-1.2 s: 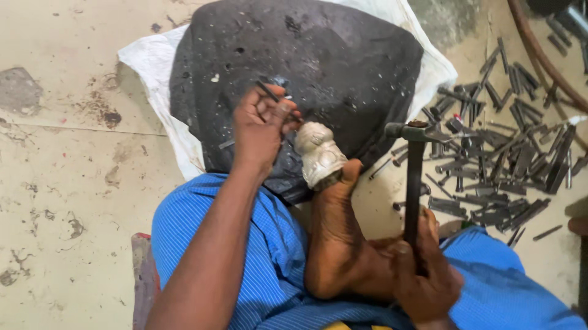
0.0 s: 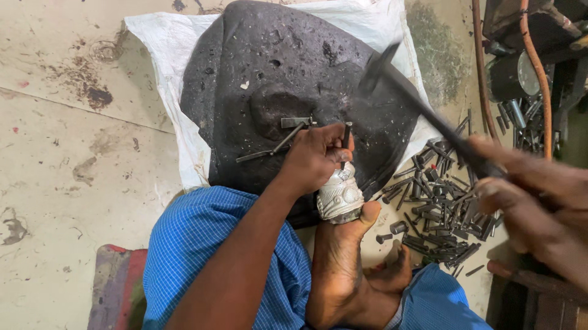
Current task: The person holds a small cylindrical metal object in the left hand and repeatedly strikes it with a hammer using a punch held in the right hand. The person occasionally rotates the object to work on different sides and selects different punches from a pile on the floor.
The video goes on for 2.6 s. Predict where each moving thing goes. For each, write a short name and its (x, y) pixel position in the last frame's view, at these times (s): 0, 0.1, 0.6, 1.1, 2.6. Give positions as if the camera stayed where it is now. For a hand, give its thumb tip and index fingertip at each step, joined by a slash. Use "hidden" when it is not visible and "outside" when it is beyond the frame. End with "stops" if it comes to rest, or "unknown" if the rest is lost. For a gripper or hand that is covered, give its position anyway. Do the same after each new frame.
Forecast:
dark-handled hammer: (432, 117) (482, 62) (436, 90) (451, 102) (544, 81)
thin dark metal punch: (345, 143) (346, 143) (346, 144) (324, 129) (355, 143)
left hand: (348, 154)/(346, 148) (348, 155)/(346, 149) (347, 157)/(348, 149) (336, 128)/(335, 128) (356, 156)/(355, 149)
right hand: (481, 188)/(455, 138) (501, 165)/(492, 127) (493, 179)/(472, 136) (493, 181)/(491, 136) (517, 165)/(519, 144)

